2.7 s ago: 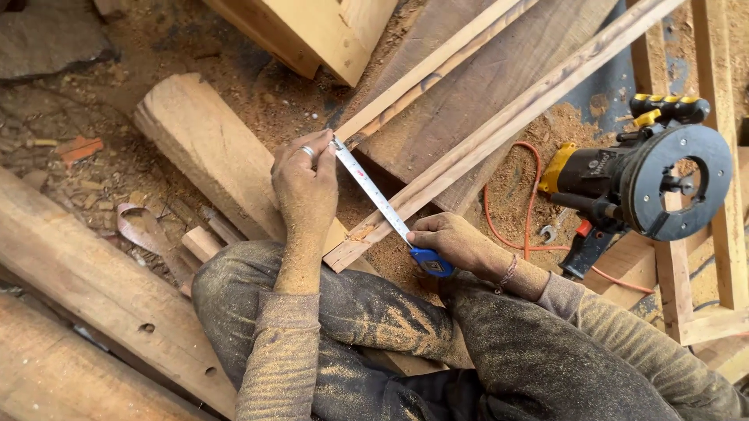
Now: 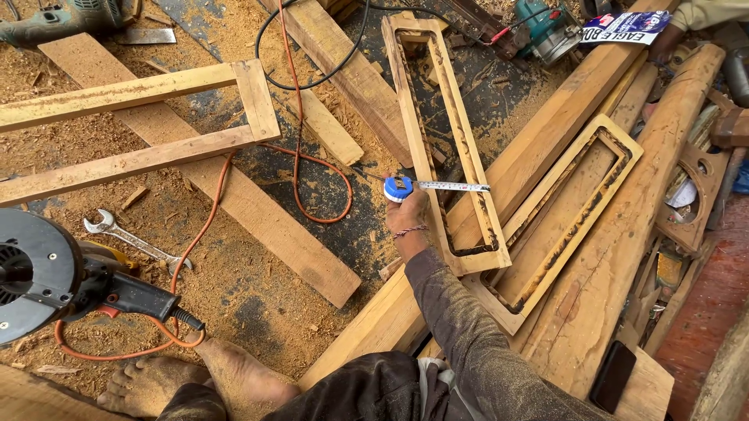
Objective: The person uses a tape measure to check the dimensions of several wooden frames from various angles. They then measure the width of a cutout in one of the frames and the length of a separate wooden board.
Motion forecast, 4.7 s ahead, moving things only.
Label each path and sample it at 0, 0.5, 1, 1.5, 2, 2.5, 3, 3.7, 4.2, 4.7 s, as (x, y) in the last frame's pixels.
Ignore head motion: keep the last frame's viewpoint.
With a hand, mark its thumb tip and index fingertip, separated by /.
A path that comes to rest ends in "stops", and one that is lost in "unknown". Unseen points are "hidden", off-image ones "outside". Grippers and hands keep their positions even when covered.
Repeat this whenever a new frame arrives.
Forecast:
blue and white tape measure: (398, 188) (389, 192) (407, 185) (335, 263) outside outside outside outside outside outside
right hand: (420, 182)/(406, 179) (411, 185)/(401, 182) (422, 174)/(407, 171) (336, 233)/(322, 239) outside outside outside outside outside outside

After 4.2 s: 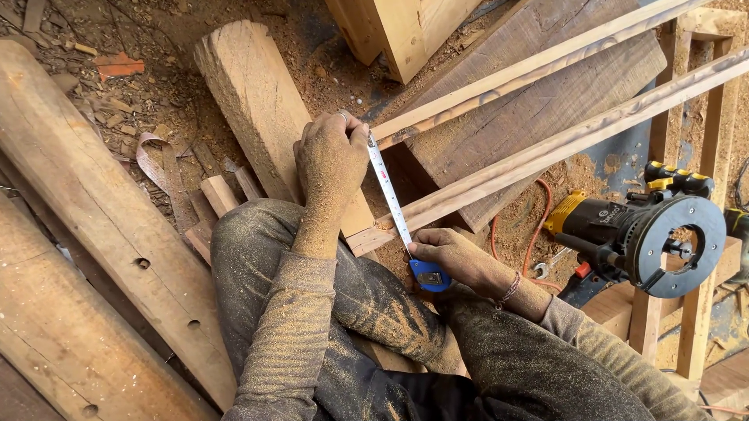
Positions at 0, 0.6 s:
right hand: (410, 245)/(411, 260) (420, 252)/(425, 268)

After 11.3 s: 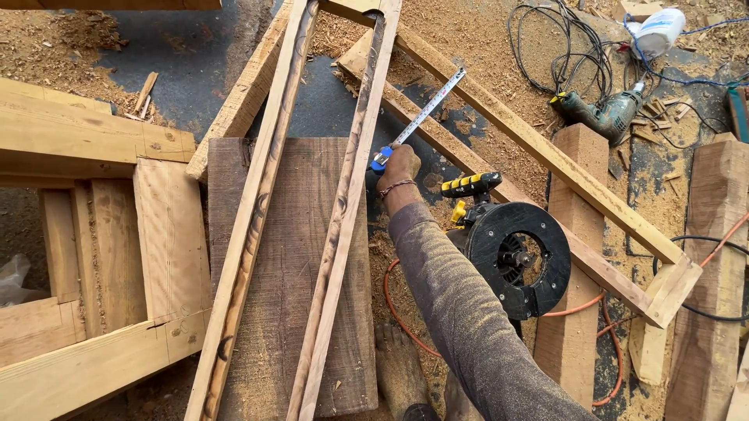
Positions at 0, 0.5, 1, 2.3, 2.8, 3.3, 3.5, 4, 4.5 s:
blue and white tape measure: (382, 160) (389, 148) (385, 189) outside outside outside outside outside outside
long wooden frame with routed cutout: hidden hidden (295, 224) (281, 242) stops
right hand: (398, 145)/(389, 143) (406, 132)/(398, 129) (413, 156)/(406, 155) outside outside outside outside outside outside

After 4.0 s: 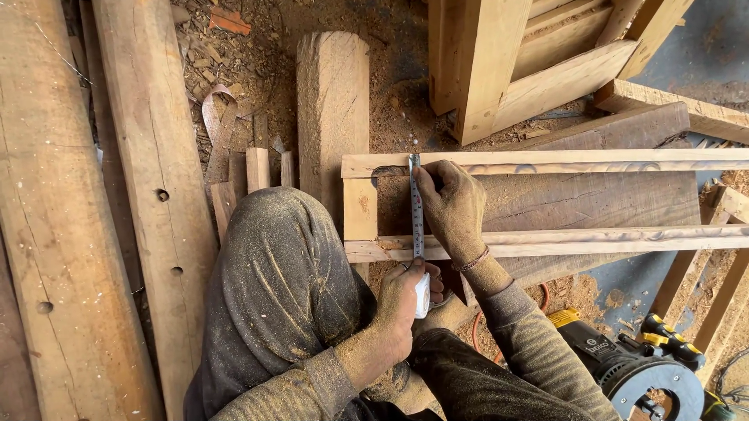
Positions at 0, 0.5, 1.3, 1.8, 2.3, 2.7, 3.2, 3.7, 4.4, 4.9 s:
blue and white tape measure: (421, 295) (420, 293) (418, 290) (417, 289) (418, 289) (416, 287) (421, 283) (420, 286) (441, 300) (492, 307)
left hand: (419, 258)/(437, 274) (417, 257)/(434, 273) (419, 266)/(431, 261) (418, 262)/(430, 258) (415, 260)/(426, 259) (412, 260)/(422, 265) (414, 267)/(421, 265) (412, 264)/(422, 266) (450, 265)/(459, 279) (510, 272)/(517, 274)
right hand: (415, 169)/(423, 177) (412, 166)/(427, 178) (407, 163)/(425, 174) (408, 161)/(427, 173) (411, 165)/(425, 171) (416, 166)/(426, 170) (421, 166)/(430, 168) (420, 168)/(428, 168) (605, 245)/(593, 237) (498, 294)/(488, 279)

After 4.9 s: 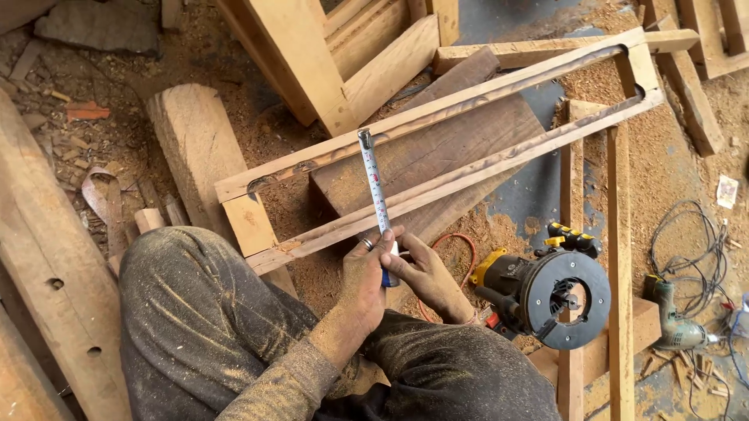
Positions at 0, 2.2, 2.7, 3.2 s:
blue and white tape measure: (390, 269) outside outside (538, 416)
long wooden frame with routed cutout: (451, 146) hidden hidden (436, 119)
right hand: (385, 255)/(383, 247) outside outside (536, 403)/(536, 402)

